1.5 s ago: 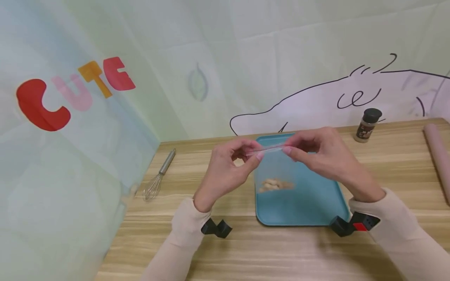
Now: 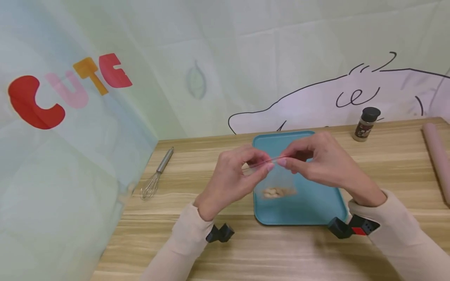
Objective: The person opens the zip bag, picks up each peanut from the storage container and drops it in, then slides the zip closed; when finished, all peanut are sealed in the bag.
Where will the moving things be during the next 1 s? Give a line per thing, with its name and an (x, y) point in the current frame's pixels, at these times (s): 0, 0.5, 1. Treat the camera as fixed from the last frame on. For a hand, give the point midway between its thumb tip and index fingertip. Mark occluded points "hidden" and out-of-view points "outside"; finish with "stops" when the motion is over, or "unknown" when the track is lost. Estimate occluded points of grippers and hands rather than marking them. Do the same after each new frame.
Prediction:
clear zip bag with peanuts: (275, 179) (274, 179) (284, 171)
right hand: (271, 164) (271, 165) (287, 154)

